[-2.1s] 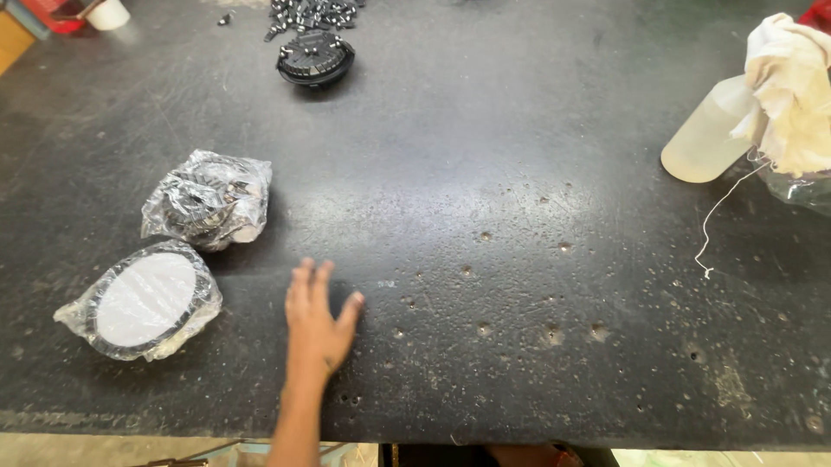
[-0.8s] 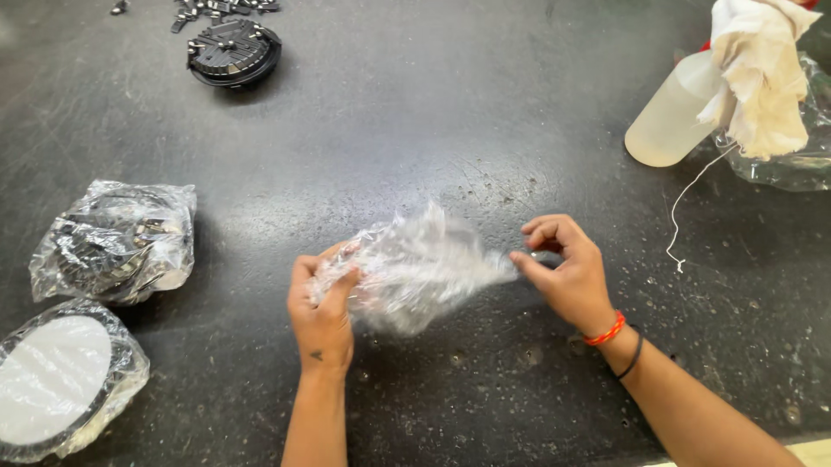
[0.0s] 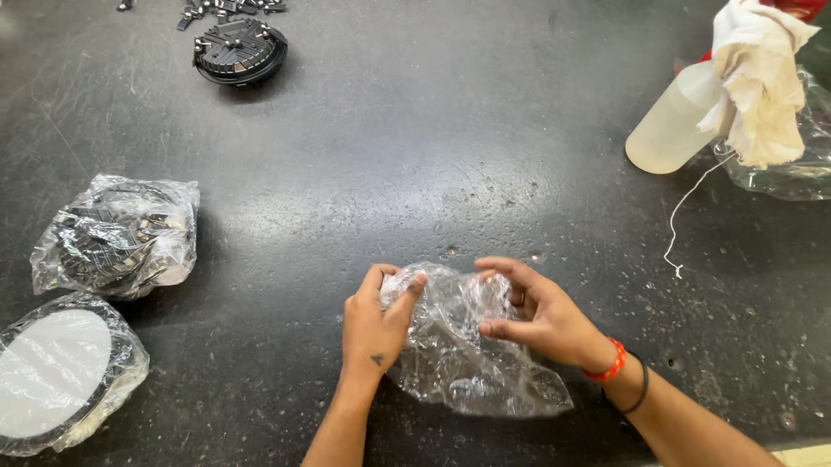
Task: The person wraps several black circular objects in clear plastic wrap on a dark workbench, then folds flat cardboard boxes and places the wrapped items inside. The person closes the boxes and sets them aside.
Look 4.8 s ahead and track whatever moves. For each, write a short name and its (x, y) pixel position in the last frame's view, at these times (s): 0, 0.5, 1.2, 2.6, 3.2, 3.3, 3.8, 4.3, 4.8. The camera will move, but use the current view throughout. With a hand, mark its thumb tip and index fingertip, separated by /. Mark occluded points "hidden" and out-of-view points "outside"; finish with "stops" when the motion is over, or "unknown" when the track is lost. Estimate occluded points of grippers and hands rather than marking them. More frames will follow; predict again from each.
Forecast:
clear plastic bag: (465, 344) (451, 294) (369, 236) (444, 279) (434, 282) (427, 288) (429, 302) (438, 300) (429, 308)
left hand: (423, 278)/(405, 282) (317, 258)/(295, 273) (383, 282)/(371, 276) (413, 262)/(377, 222) (503, 300)/(485, 257) (510, 304)/(491, 251) (515, 329)/(495, 259) (502, 342)/(487, 265) (508, 337)/(495, 272)
right hand: (489, 328)/(480, 273) (534, 246)/(529, 251) (504, 269)/(518, 262) (386, 286)/(380, 230) (488, 349)/(479, 298) (477, 387)/(473, 336) (556, 387)/(543, 366) (568, 297)/(570, 289) (555, 306)/(558, 297)

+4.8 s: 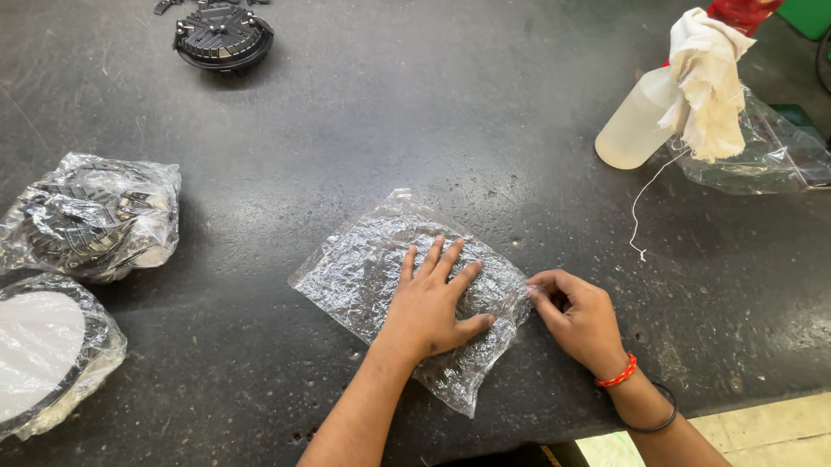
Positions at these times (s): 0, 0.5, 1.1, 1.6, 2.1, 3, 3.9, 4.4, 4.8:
clear plastic bag: (413, 296) (413, 294) (413, 292) (412, 295) (409, 294) (428, 245) (420, 230) (392, 276) (451, 300)
black round ribbed light fixture: (223, 34) (223, 34) (223, 34) (223, 34) (223, 34) (223, 34) (479, 154) (601, 357) (476, 343)
left hand: (490, 321)/(477, 260) (518, 315)/(501, 251) (521, 357)/(507, 283) (516, 361)/(507, 285) (518, 337)/(504, 273) (506, 265)/(499, 250) (492, 264)/(490, 218) (463, 270)/(470, 250) (557, 371)/(571, 347)
right hand: (532, 292)/(534, 284) (534, 294)/(535, 285) (530, 303)/(536, 293) (534, 306)/(537, 295) (532, 306)/(539, 291) (309, 87)/(286, 36) (508, 175)/(492, 136) (627, 392)/(639, 367) (536, 438)/(524, 416)

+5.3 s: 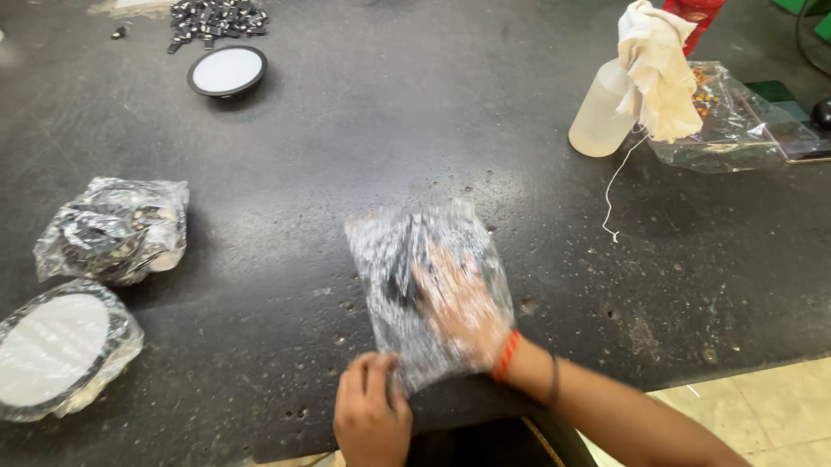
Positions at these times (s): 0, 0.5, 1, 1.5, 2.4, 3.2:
clear plastic bag: (428, 292) (457, 347) (443, 356) (471, 329) (470, 307) (470, 314)
black round ribbed light fixture: (435, 263) (451, 313) (446, 325) (470, 343) (474, 308) (471, 315)
left hand: (396, 377)/(384, 355) (393, 436)/(414, 435) (369, 388)/(404, 336) (507, 403)/(477, 300) (444, 329)/(456, 305) (465, 319)/(463, 305)
right hand: (427, 315)/(405, 283) outside/(505, 459) (484, 404)/(465, 390) (507, 320)/(495, 306) (487, 336)/(481, 290) (515, 331)/(477, 309)

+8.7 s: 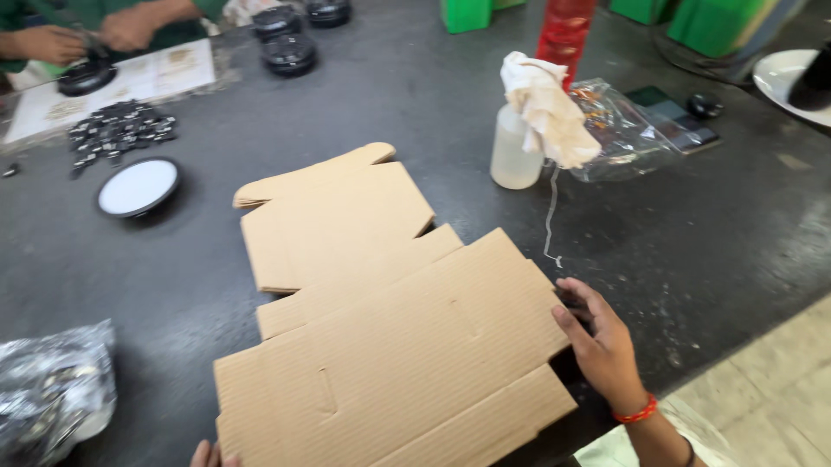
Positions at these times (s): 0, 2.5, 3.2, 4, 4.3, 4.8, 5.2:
folding cardboard box with white exterior: (396, 357) (394, 347) (406, 364) (418, 353) (407, 347) (417, 345) (410, 342)
stack of flat cardboard box blanks: (396, 366) (378, 369) stops
left hand: (239, 427)/(202, 426) (327, 387)/(285, 363) (341, 428)/(314, 389) (343, 427)/(317, 391) (335, 414)/(304, 370) (365, 396)/(355, 358) (331, 342)/(311, 327)
right hand: (555, 310)/(562, 284) outside/(422, 434) (372, 347)/(368, 346) (322, 308)/(339, 308) (327, 337)/(331, 313) (386, 314)/(383, 309) (434, 300)/(440, 298)

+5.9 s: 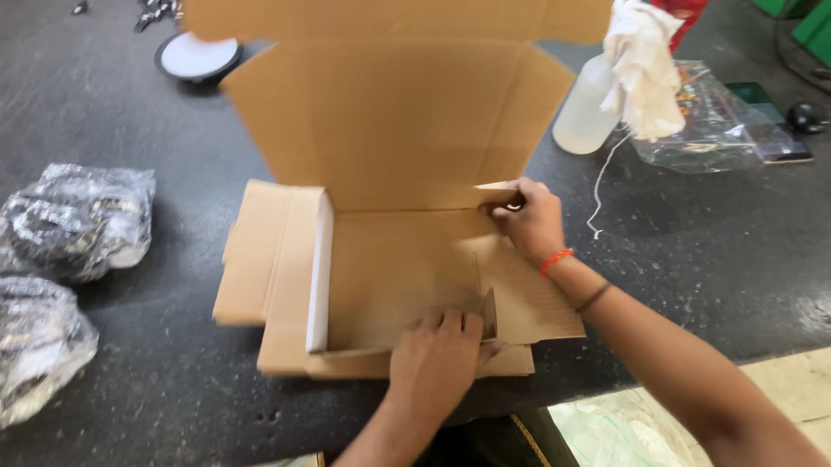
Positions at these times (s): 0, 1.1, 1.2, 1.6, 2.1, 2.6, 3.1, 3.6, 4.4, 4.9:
clear plastic bag: (29, 344) (29, 344) (29, 344) (29, 344) (29, 344) (29, 344) outside outside (392, 261) (392, 261)
black round ribbed light fixture: (23, 337) (23, 337) (23, 337) (23, 337) (23, 337) (23, 337) outside outside (391, 256) (391, 256)
folding cardboard box with white exterior: (405, 275) (396, 281) (396, 280) (395, 281) (388, 277) (405, 263) (412, 257) (406, 257) stops
left hand: (499, 348)/(465, 334) (513, 331)/(480, 324) (517, 329)/(480, 322) (522, 320)/(486, 318) (526, 294)/(471, 257) (426, 329)/(418, 288) (96, 349)/(47, 315) (103, 315)/(28, 300) (241, 159)/(166, 124) (262, 152)/(296, 121)
right hand: (491, 206)/(503, 190) (486, 217)/(499, 204) (487, 199)/(509, 175) (518, 153)/(497, 162) (453, 240)/(474, 192) (474, 199)/(480, 195) (501, 209)/(498, 206) (491, 220)/(486, 222) (508, 111)/(504, 90) (530, 94)/(468, 66)

